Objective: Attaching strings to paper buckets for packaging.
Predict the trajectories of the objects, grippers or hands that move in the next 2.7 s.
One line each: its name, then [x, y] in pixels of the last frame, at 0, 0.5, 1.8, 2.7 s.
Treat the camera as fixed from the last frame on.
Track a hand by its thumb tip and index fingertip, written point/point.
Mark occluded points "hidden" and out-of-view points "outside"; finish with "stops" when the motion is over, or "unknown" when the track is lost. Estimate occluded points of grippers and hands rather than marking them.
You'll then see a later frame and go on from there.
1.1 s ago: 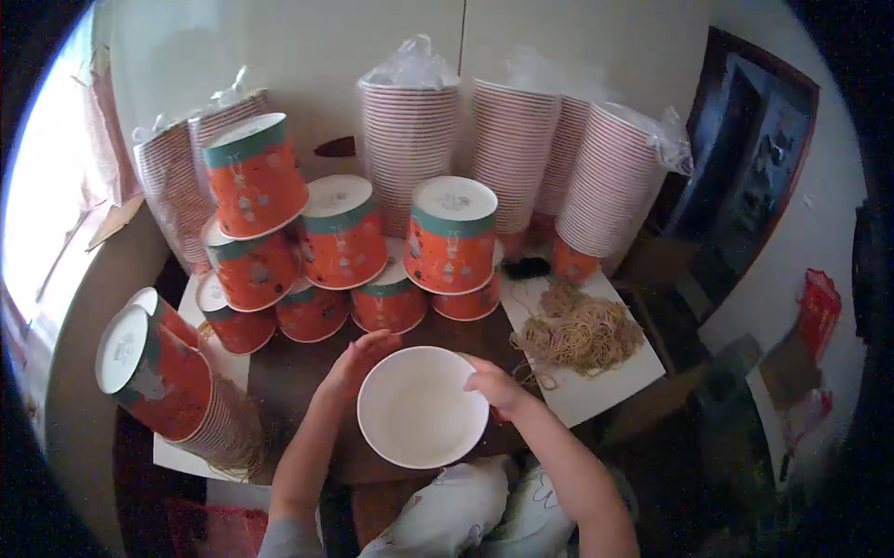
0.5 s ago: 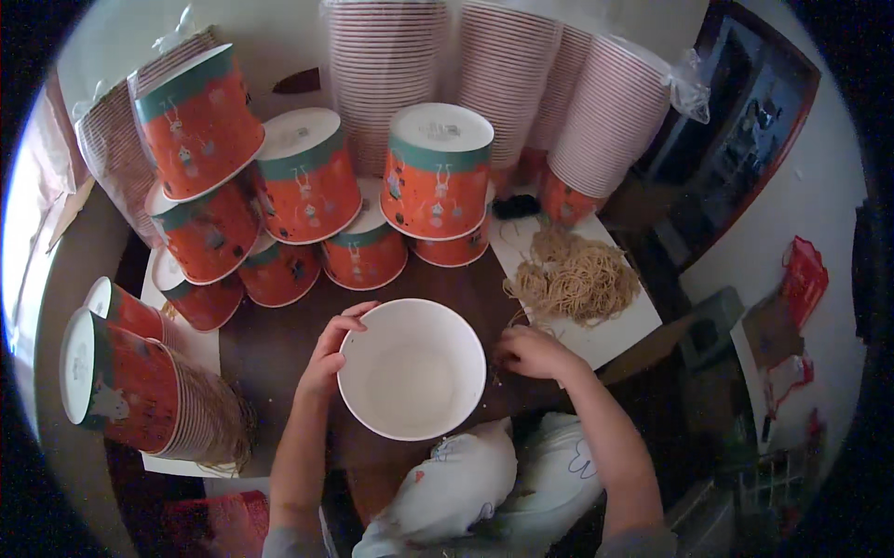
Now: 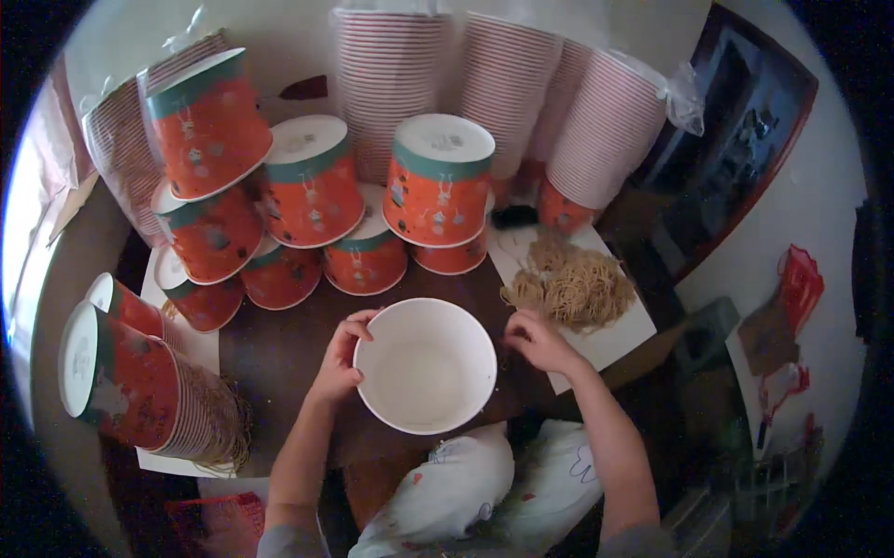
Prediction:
paper bucket with white interior: [425, 365] [437, 358] [456, 362] [454, 361]
strand of tan twine: [510, 318] [538, 276] [484, 326] [484, 327]
left hand: [364, 378]/[371, 336] [386, 384]/[382, 341] [380, 368]/[385, 354] [384, 359]/[378, 354]
right hand: [509, 341]/[510, 334] [556, 236]/[559, 235] [403, 359]/[401, 352] [392, 359]/[393, 349]

